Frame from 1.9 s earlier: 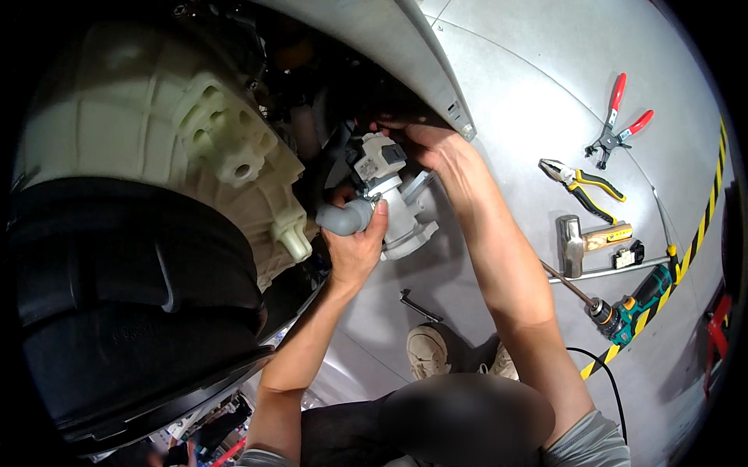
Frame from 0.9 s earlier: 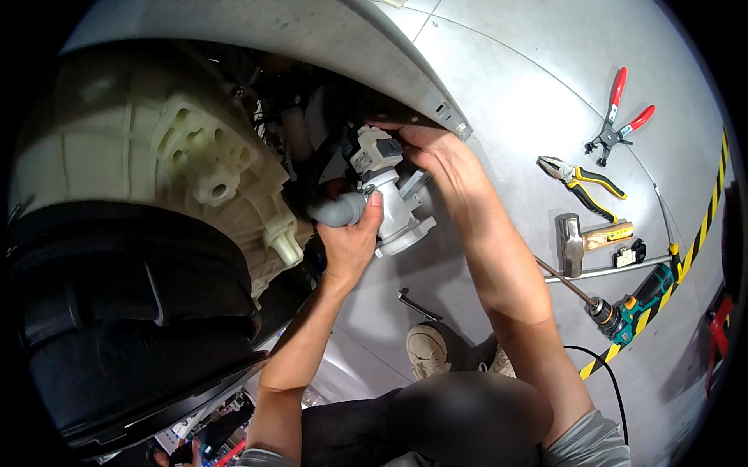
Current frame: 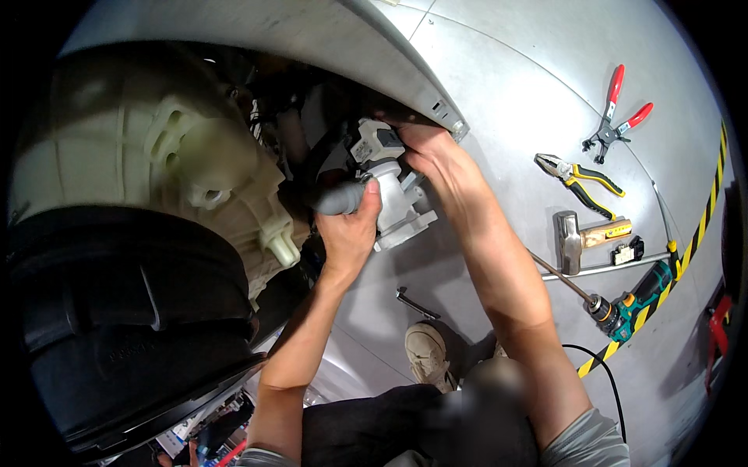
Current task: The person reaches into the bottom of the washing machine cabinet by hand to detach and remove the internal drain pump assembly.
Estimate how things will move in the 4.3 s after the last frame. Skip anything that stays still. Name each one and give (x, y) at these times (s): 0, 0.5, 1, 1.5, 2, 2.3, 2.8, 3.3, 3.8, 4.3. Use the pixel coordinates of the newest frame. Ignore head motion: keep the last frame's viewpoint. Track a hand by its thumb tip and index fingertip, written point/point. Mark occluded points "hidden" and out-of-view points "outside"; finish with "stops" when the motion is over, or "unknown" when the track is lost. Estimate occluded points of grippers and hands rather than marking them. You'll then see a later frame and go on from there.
left hand: (374, 182)/(364, 179) (389, 184)/(376, 185) (392, 182)/(374, 186) (393, 198)/(370, 185) (388, 195)/(364, 184) (386, 193)/(365, 181) (379, 190)/(366, 178) stops
right hand: (376, 108)/(369, 102) (384, 104)/(377, 99) (380, 106)/(377, 101) (400, 94)/(382, 93) (385, 103)/(378, 97) (380, 107)/(377, 99) (381, 108)/(378, 102) (385, 108)/(381, 101) (390, 105)/(380, 102) (381, 107)/(379, 99)

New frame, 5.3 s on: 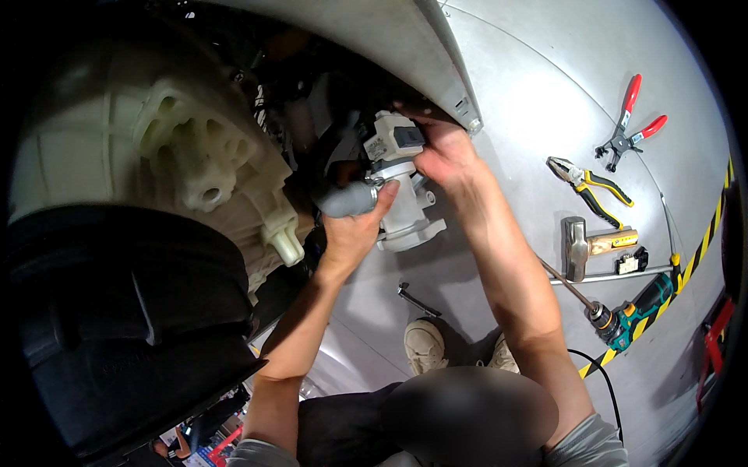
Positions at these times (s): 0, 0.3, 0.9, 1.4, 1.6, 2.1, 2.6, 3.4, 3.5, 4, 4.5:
left hand: (396, 182)/(374, 174) (395, 185)/(374, 173) (403, 196)/(377, 175) (404, 194)/(377, 170) (404, 193)/(379, 171) (403, 188)/(378, 167) (405, 180)/(383, 168) (405, 182)/(378, 168) stops
right hand: (403, 100)/(393, 97) (405, 95)/(395, 92) (408, 93)/(399, 89) (412, 90)/(408, 93) (413, 90)/(412, 94) (406, 94)/(402, 88) (415, 94)/(402, 89) (420, 91)/(408, 87) (415, 92)/(404, 85) (396, 104)/(388, 96) (398, 103)/(390, 96)

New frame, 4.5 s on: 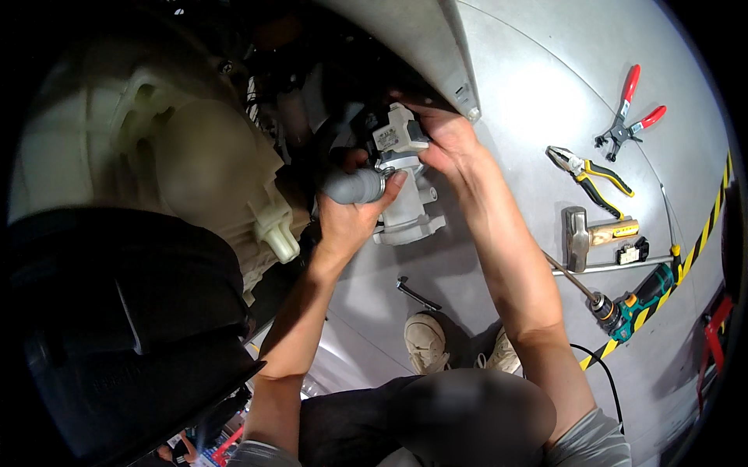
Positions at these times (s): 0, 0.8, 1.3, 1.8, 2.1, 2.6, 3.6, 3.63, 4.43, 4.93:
white drain pump assembly with attached hoses: (402, 173) (402, 188) (405, 189) (410, 191) (411, 190) (410, 191) (404, 181) stops
left hand: (402, 180)/(370, 164) (406, 199)/(377, 179) (403, 201)/(378, 176) (409, 205)/(384, 183) (407, 206)/(382, 185) (406, 205)/(381, 185) (404, 189)/(373, 170) (405, 190)/(374, 170) (405, 194)/(379, 172) (404, 200)/(375, 178)
right hand: (394, 93)/(385, 86) (393, 91)/(384, 85) (395, 97)/(387, 89) (392, 103)/(387, 98) (394, 100)/(390, 94) (394, 104)/(386, 99) (408, 86)/(391, 80) (408, 85)/(390, 80) (396, 93)/(391, 88) (395, 99)/(389, 92)

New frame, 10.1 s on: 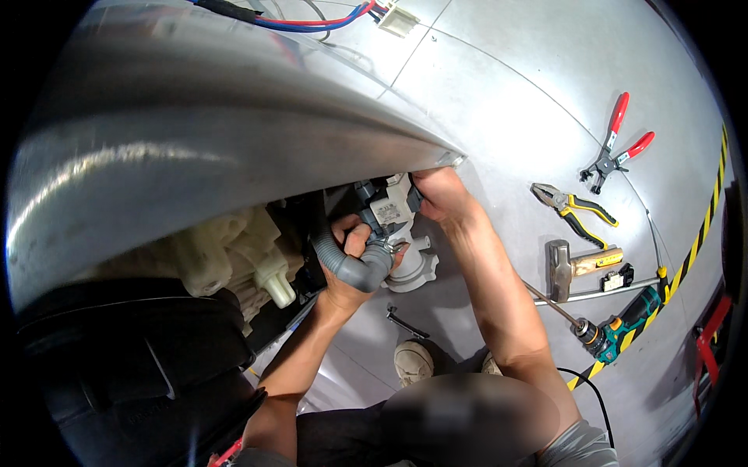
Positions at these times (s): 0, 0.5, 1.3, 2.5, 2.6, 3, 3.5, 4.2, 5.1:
white drain pump assembly with attached hoses: (399, 235) (398, 233) (400, 226) (389, 210) (393, 200) (413, 159) (410, 171) (399, 170) (421, 163)
left hand: (402, 248)/(371, 225) (399, 248)/(368, 225) (399, 234)/(370, 217) (393, 201)/(360, 197) (390, 180)/(355, 175) (400, 133)/(374, 132) (415, 137)/(386, 137) (391, 197)/(364, 166) (368, 265)/(357, 240)
right hand: (390, 155)/(378, 151) (388, 156)/(376, 152) (392, 149)/(384, 142) (441, 188)/(432, 179) (440, 200)/(438, 182) (454, 203)/(464, 175) (417, 208)/(424, 164) (411, 193)/(419, 166) (425, 190)/(431, 165)

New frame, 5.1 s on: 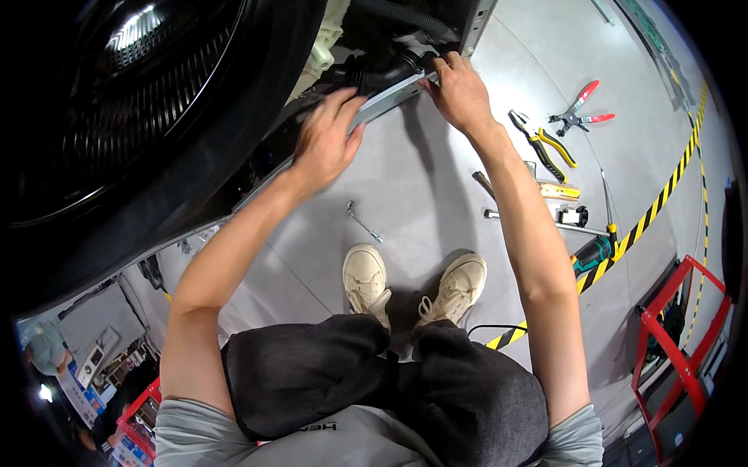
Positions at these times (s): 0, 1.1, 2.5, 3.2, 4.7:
white drain pump assembly with attached hoses: (430, 58) (426, 53) (424, 56) (416, 52) (438, 79)
yellow and black pliers: (540, 139) (540, 139) (540, 139) (535, 139) (477, 149)
left hand: (360, 124)/(360, 94) (335, 63)/(346, 71) (405, 72)/(385, 50) (401, 62)/(375, 55) (406, 108)/(389, 81)
right hand: (426, 81)/(438, 63) (378, 81)/(389, 56) (428, 99)/(430, 66) (537, 157)/(554, 135) (488, 173)/(490, 167)

